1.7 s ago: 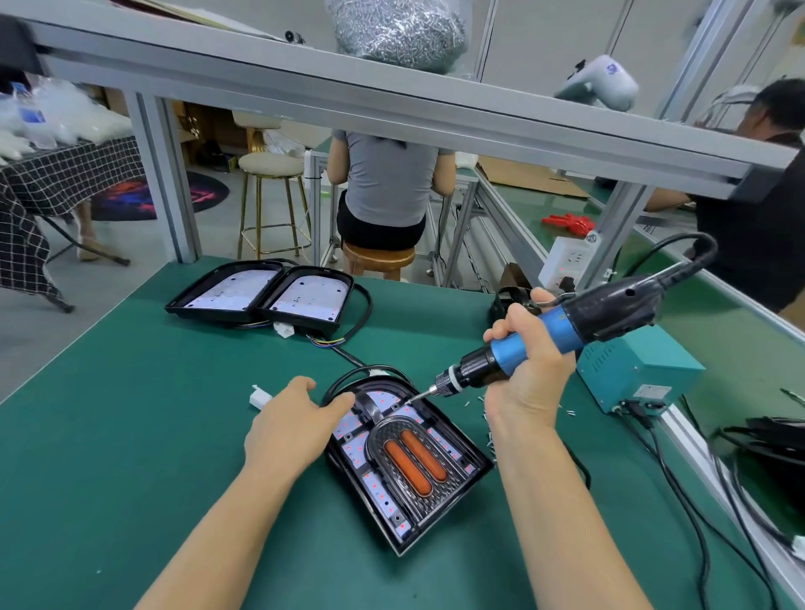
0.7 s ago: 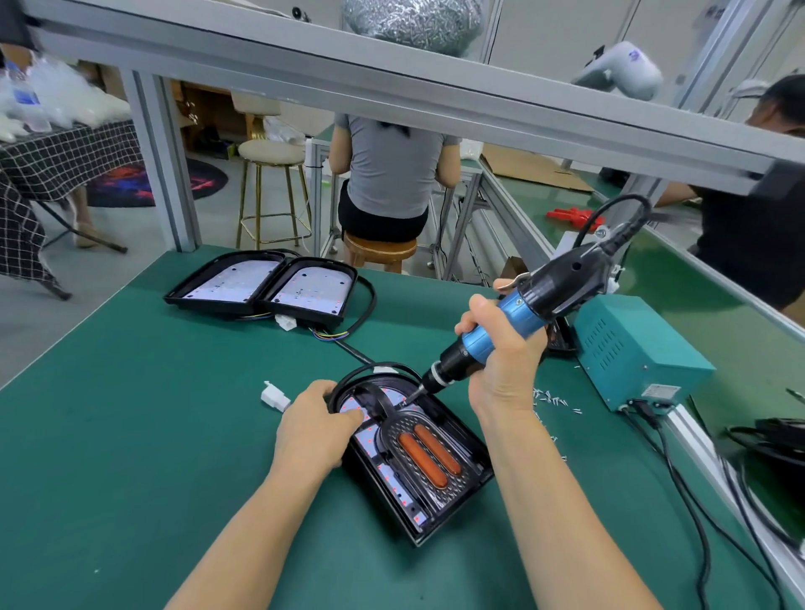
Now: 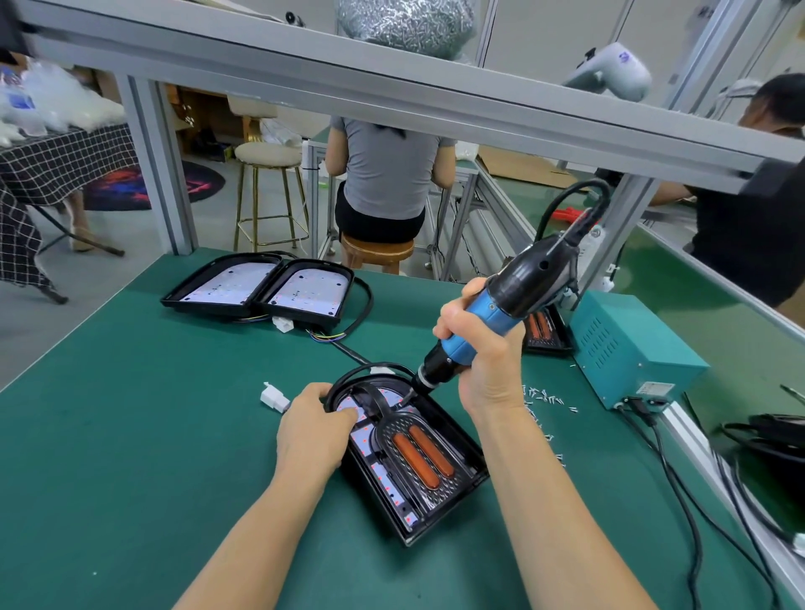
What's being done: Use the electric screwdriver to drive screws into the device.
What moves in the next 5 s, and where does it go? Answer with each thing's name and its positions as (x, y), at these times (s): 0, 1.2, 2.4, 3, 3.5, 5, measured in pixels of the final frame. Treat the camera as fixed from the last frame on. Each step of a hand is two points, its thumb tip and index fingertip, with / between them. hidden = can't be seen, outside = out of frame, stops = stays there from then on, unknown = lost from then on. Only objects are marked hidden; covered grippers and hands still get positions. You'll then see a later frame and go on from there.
blue and black electric screwdriver: (496, 311) (735, 401) (749, 395) (679, 363) (656, 358) (672, 380)
assembled black lamp with orange strips: (409, 450) (418, 437) stops
left hand: (351, 410)/(348, 396) (465, 368)/(471, 375) (479, 379)/(482, 377) (428, 425)/(446, 418) (434, 424)/(453, 416) (426, 410)/(446, 418)
right hand: (438, 315)/(465, 296) (685, 359)/(718, 355) (702, 350)/(735, 345) (634, 318)/(658, 305) (601, 319)/(626, 302) (622, 340)/(651, 335)

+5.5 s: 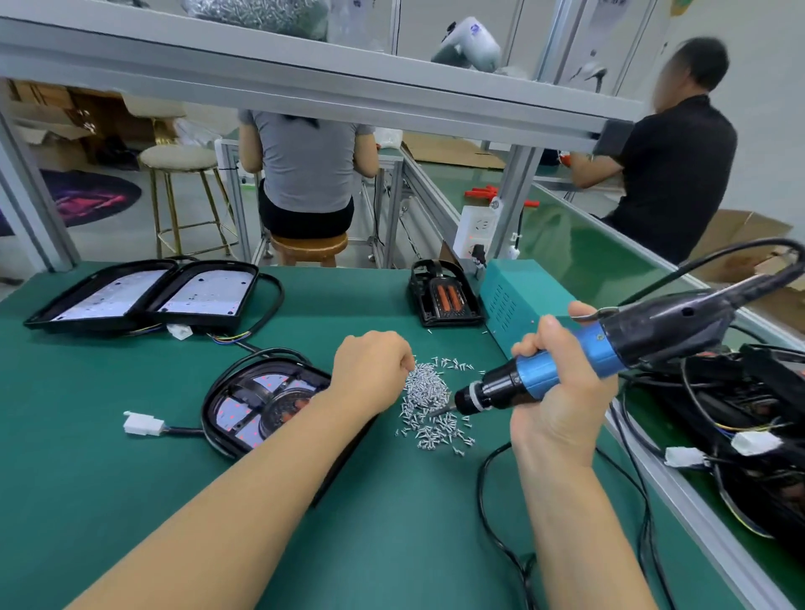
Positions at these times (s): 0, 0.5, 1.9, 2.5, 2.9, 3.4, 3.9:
blue and black electric screwdriver: (585, 355) (600, 358) (602, 347) (590, 348) (585, 348) (605, 340) (520, 319)
left hand: (393, 358)/(410, 362) (386, 368)/(398, 371) (397, 359)/(400, 374) (381, 380)/(384, 376) (385, 370)/(392, 376) (393, 371)/(393, 357) (314, 414)/(326, 406)
right hand: (540, 322)/(568, 312) (550, 328)/(577, 319) (554, 315)/(580, 303) (542, 316)/(568, 304) (537, 316)/(566, 307) (564, 300)/(591, 290) (468, 285)/(493, 266)

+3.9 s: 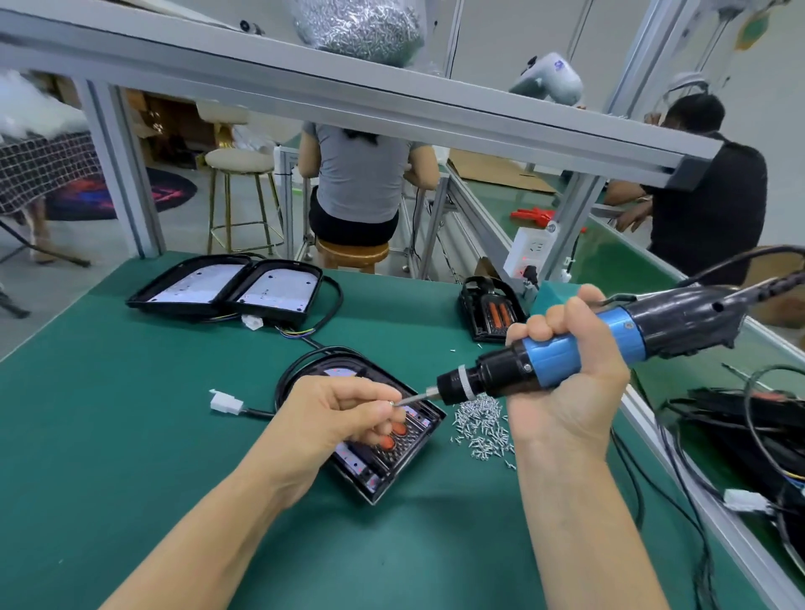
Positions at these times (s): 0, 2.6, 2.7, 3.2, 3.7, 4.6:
blue and black electric screwdriver: (604, 342) (682, 428) (685, 428) (677, 426) (686, 422) (579, 346)
left hand: (386, 412)/(400, 406) (438, 378)/(448, 386) (438, 379)/(448, 387) (432, 382)/(447, 390) (440, 389)/(445, 394) (371, 424)/(378, 407)
right hand: (553, 305)/(577, 290) (592, 388)/(603, 375) (596, 390)/(607, 371) (596, 389)/(608, 381) (601, 384)/(634, 373) (530, 311)/(556, 297)

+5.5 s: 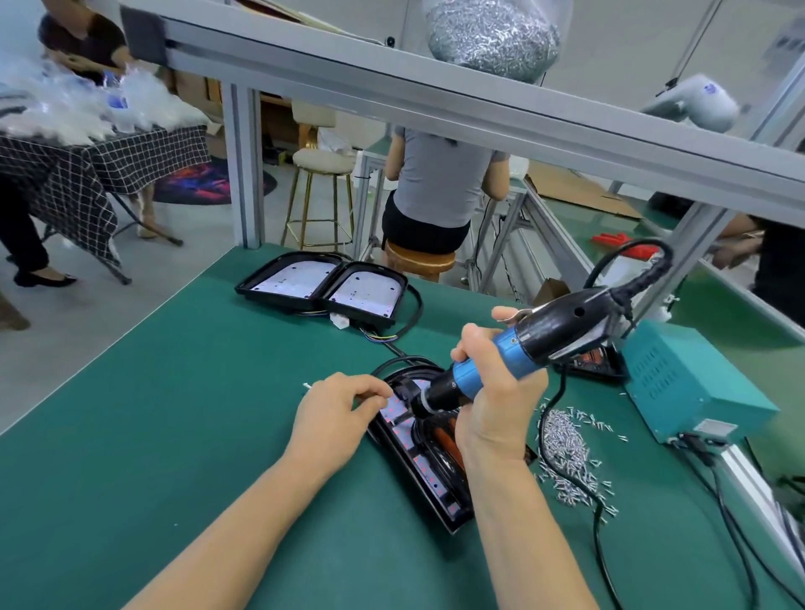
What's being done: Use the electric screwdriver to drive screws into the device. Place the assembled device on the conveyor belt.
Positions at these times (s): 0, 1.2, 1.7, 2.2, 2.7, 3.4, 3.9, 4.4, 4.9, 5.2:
blue and black electric screwdriver: (516, 353) outside (703, 469) (657, 468) (742, 513) stops
assembled black lamp with orange strips: (434, 440) (434, 440) (434, 440) (434, 440) (449, 440) (460, 440) (473, 424) (543, 437) (706, 458) outside
left hand: (383, 395)/(395, 393) (493, 399)/(503, 405) (556, 508)/(562, 514) (575, 502)/(565, 515) (335, 401)/(347, 351) (438, 419)/(407, 418) (434, 418)/(436, 392) (490, 407)/(496, 384) (619, 442)/(636, 368) (785, 451)/outside
right hand: (464, 328)/(488, 316) (701, 348)/(746, 340) (627, 444)/(665, 475) (605, 448)/(659, 457) (449, 438)/(458, 426) (451, 453)/(473, 414) (484, 444)/(512, 383) (544, 462)/(533, 402) (688, 481)/(692, 413) outside

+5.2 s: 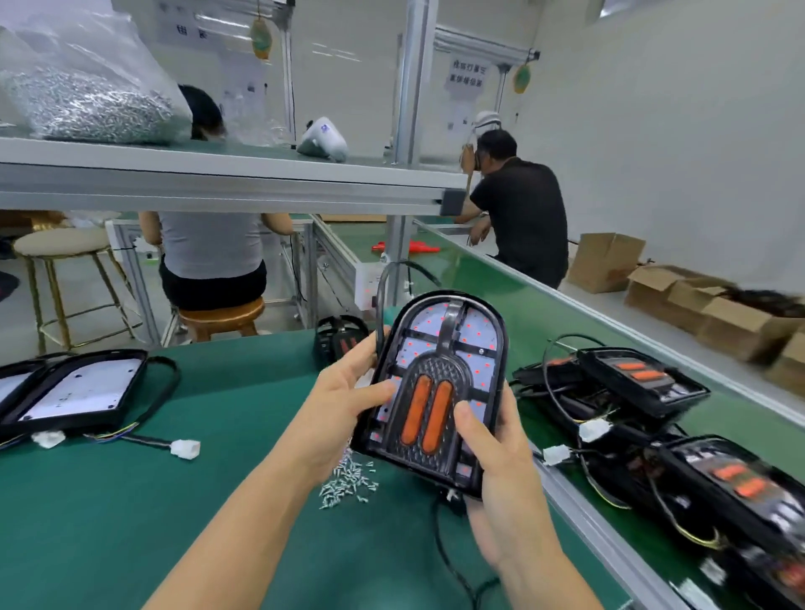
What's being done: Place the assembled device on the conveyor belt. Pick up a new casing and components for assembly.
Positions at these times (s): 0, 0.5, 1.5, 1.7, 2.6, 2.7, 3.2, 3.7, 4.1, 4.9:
assembled black lamp with orange strips: (434, 390) (639, 396) (777, 486) (781, 484) (756, 469) (756, 469) hidden hidden hidden hidden
black casing with white LED board: (83, 390) (83, 390) (83, 390) (83, 390) (83, 390) (83, 390) (83, 390) (83, 390) (90, 386) (145, 409)
left hand: (411, 389)/(417, 332) (576, 371)/(602, 325) (691, 460)/(713, 404) (692, 464)/(720, 407) (430, 450)/(432, 400) (404, 450)/(404, 400) (235, 436)/(229, 395) (83, 426)/(85, 385) (59, 428)/(83, 425) (144, 469)/(167, 456)
right hand: (452, 409)/(459, 363) (659, 393)/(732, 362) outside outside (452, 409)/(456, 375) (422, 410)/(428, 376) (259, 471)/(276, 426) (179, 542)/(200, 495) (162, 568)/(206, 584) (200, 505)/(208, 456)

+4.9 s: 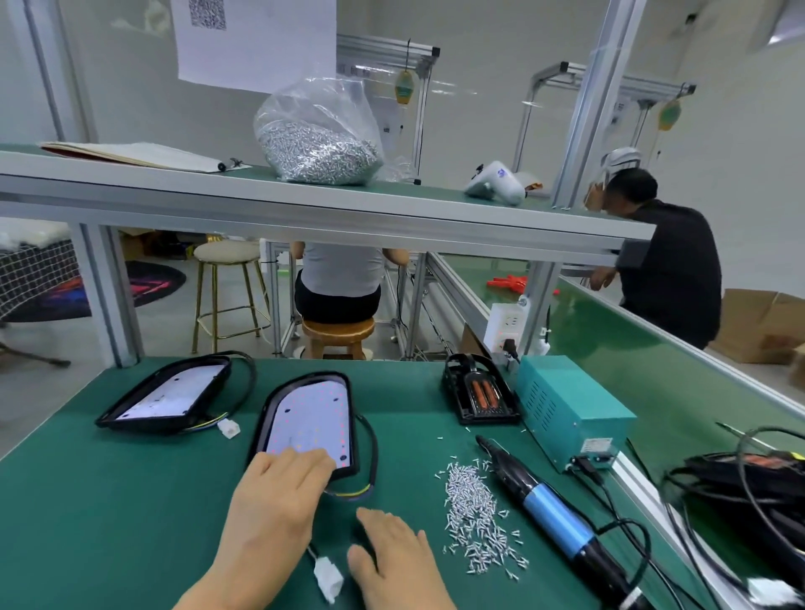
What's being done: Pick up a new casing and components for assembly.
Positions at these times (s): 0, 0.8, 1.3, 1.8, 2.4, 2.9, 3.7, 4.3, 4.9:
black casing with white LED board: (308, 425) (321, 478) (312, 523) (315, 526) (317, 524) (316, 513) (299, 539) (298, 532) (292, 557)
black cover with orange strips: (481, 389) (481, 389) (481, 389) (478, 380) (468, 373) (428, 374) (381, 490) (314, 518) (302, 551)
left hand: (304, 485)/(325, 477) (331, 566)/(346, 545) (267, 501)/(248, 460) (255, 510)/(259, 475) (255, 509)/(262, 471) (250, 486)/(242, 470) (238, 501)/(259, 485) (206, 493)/(277, 474) (259, 511)/(262, 493)
right hand: (346, 534)/(351, 482) (379, 507)/(365, 490) (367, 535)/(347, 529) (456, 406)/(465, 404) (471, 398)/(476, 396) (439, 432)/(450, 454) (384, 602)/outside outside (328, 606)/(328, 584)

